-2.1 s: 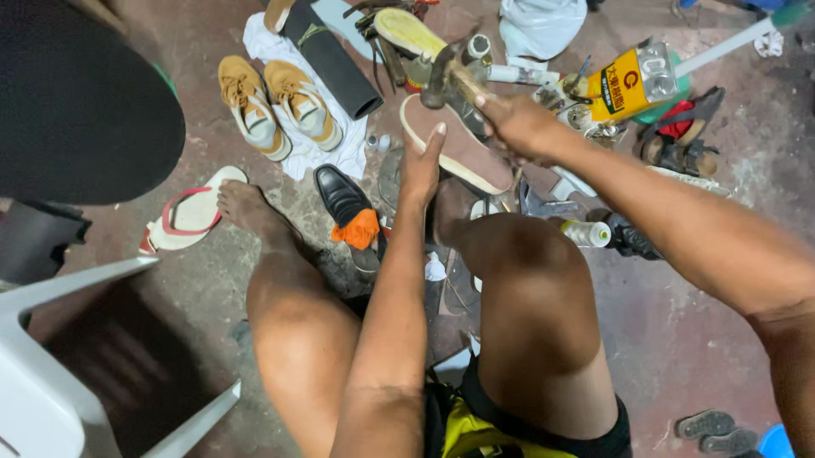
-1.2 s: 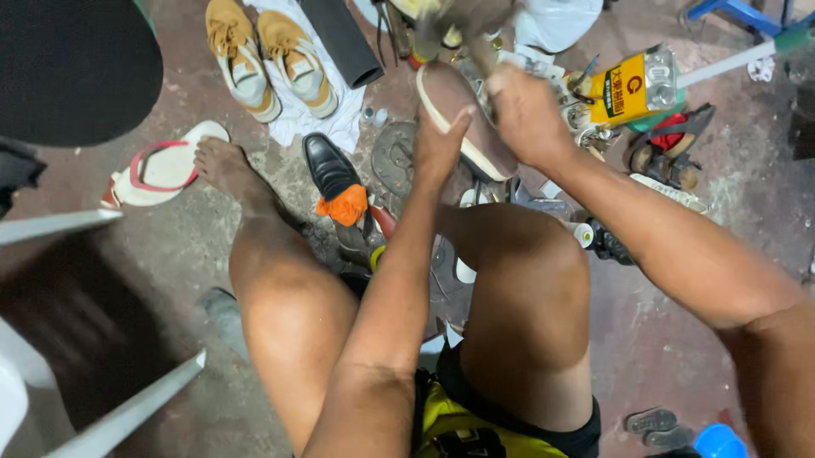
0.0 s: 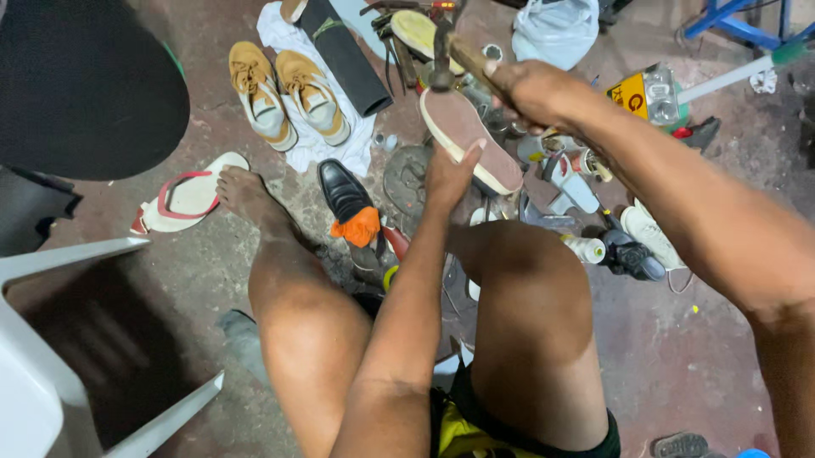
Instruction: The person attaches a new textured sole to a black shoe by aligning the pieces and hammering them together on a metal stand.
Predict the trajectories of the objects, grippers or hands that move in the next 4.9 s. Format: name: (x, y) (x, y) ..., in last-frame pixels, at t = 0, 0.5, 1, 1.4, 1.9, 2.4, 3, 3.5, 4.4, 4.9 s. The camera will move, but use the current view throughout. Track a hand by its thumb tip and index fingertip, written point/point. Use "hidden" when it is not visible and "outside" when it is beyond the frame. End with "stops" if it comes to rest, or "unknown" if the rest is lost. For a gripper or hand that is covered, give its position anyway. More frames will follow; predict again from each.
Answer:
black shoe with pinkish-brown textured sole: (470, 140) (475, 129) (459, 147) (458, 149) (453, 149) (444, 155) (444, 154) (444, 145) (447, 157) (448, 164)
wooden-handled hammer: (470, 59) (540, 54) (465, 139) (507, 117) (487, 163) (512, 149) (497, 179) (505, 181) (559, 127) (457, 115)
left hand: (484, 146)/(451, 132) (487, 146)/(460, 130) (489, 173)/(452, 139) (485, 184)/(446, 156) (477, 191)/(446, 158) (411, 123)/(400, 102) (415, 115)/(403, 93) (416, 110)/(404, 89) (397, 131)/(396, 110) (401, 136)/(402, 115)
right hand: (498, 61)/(505, 86) (522, 94)/(519, 119) (487, 151)/(488, 150) (505, 156)/(513, 171) (504, 183)/(506, 178) (515, 200)/(519, 214) (514, 199)/(513, 214) (508, 204)/(504, 205) (560, 133)/(524, 154) (482, 125)/(483, 153)

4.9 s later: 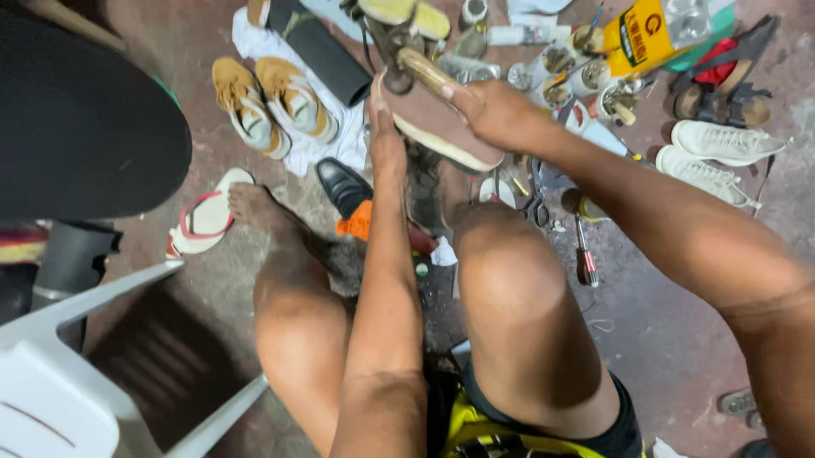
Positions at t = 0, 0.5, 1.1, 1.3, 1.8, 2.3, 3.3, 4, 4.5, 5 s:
black shoe with pinkish-brown textured sole: (439, 122) (432, 115) (430, 112) (431, 119) (426, 127) (429, 86) (343, 44) outside (332, 2) (310, 24)
wooden-handled hammer: (427, 71) (493, 62) (534, 106) (509, 120) (508, 152) hidden hidden hidden hidden hidden
left hand: (383, 102)/(383, 77) (377, 101)/(375, 87) (379, 98)/(383, 85) (379, 87)/(383, 73) (390, 101)/(391, 95) (455, 112)/(440, 117) (310, 48)/(323, 53) (280, 97)/(309, 35) (318, 116)/(313, 66) (340, 118)/(276, 64)
right hand: (454, 78)/(464, 107) (485, 90)/(481, 124) (539, 146)/(524, 169) (534, 131)/(521, 168) (534, 177)/(526, 204) (525, 319)/(530, 326) (513, 328)/(516, 332) (543, 129)/(529, 103) (400, 119)/(364, 60) (371, 142)/(353, 104)

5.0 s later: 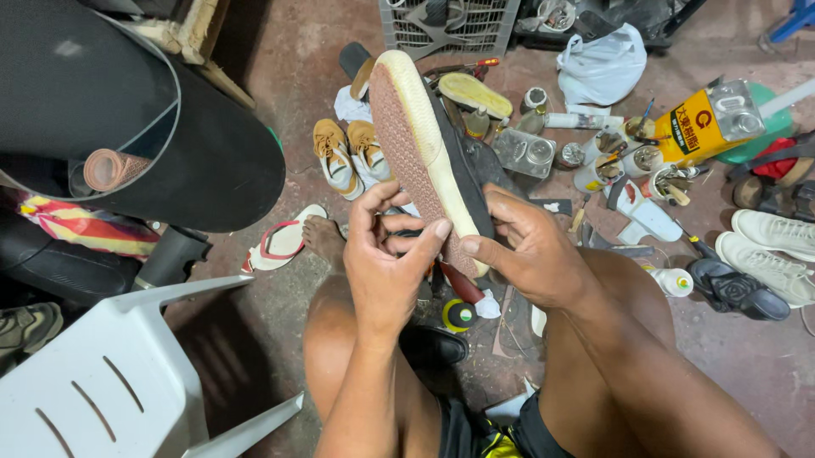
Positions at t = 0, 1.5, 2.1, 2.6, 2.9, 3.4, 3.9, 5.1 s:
black shoe with pinkish-brown textured sole: (430, 163) (429, 198) (427, 229) (438, 231) (433, 241) (439, 268) (426, 270) (350, 335)
left hand: (442, 226)/(400, 185) (421, 239)/(390, 196) (361, 234)/(378, 198) (393, 233)/(398, 211) (389, 239)/(390, 208) (369, 226)/(380, 220) (334, 219)/(372, 219) (211, 273)/(277, 290)
right hand: (464, 245)/(451, 216) (468, 269)/(466, 238) (483, 285)/(461, 224) (460, 250)/(456, 215) (459, 262)/(463, 213) (452, 282)/(445, 244) (449, 271)/(425, 246) (404, 396)/(367, 341)

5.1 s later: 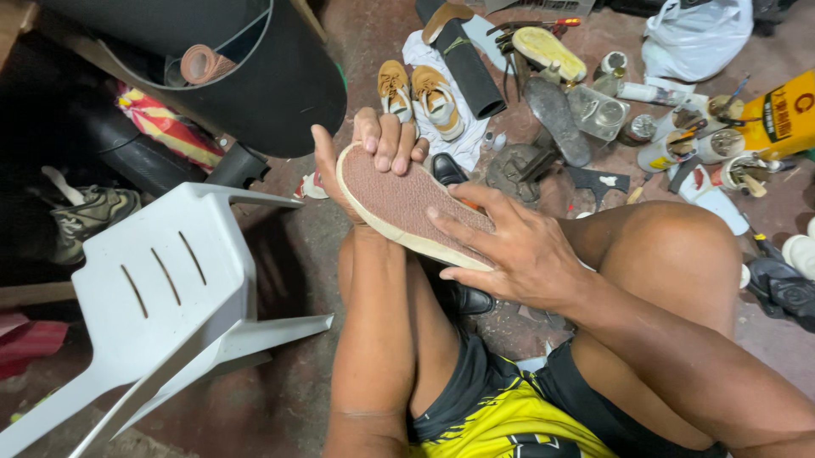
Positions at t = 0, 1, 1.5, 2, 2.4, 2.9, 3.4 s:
black shoe with pinkish-brown textured sole: (418, 207) (452, 143) (417, 154) (538, 72) (624, 61) (611, 94) (615, 97)
left hand: (313, 124)/(366, 150) (394, 120)/(408, 92) (336, 113)/(363, 77) (483, 115)/(495, 65) (591, 153)/(589, 94) (575, 136)/(578, 114) (563, 127)/(564, 107)
right hand: (450, 279)/(434, 213) (479, 226)/(506, 142) (491, 211)/(475, 177) (544, 135)/(532, 119) (637, 106)/(623, 82) (636, 112)/(608, 100) (622, 116)/(595, 106)

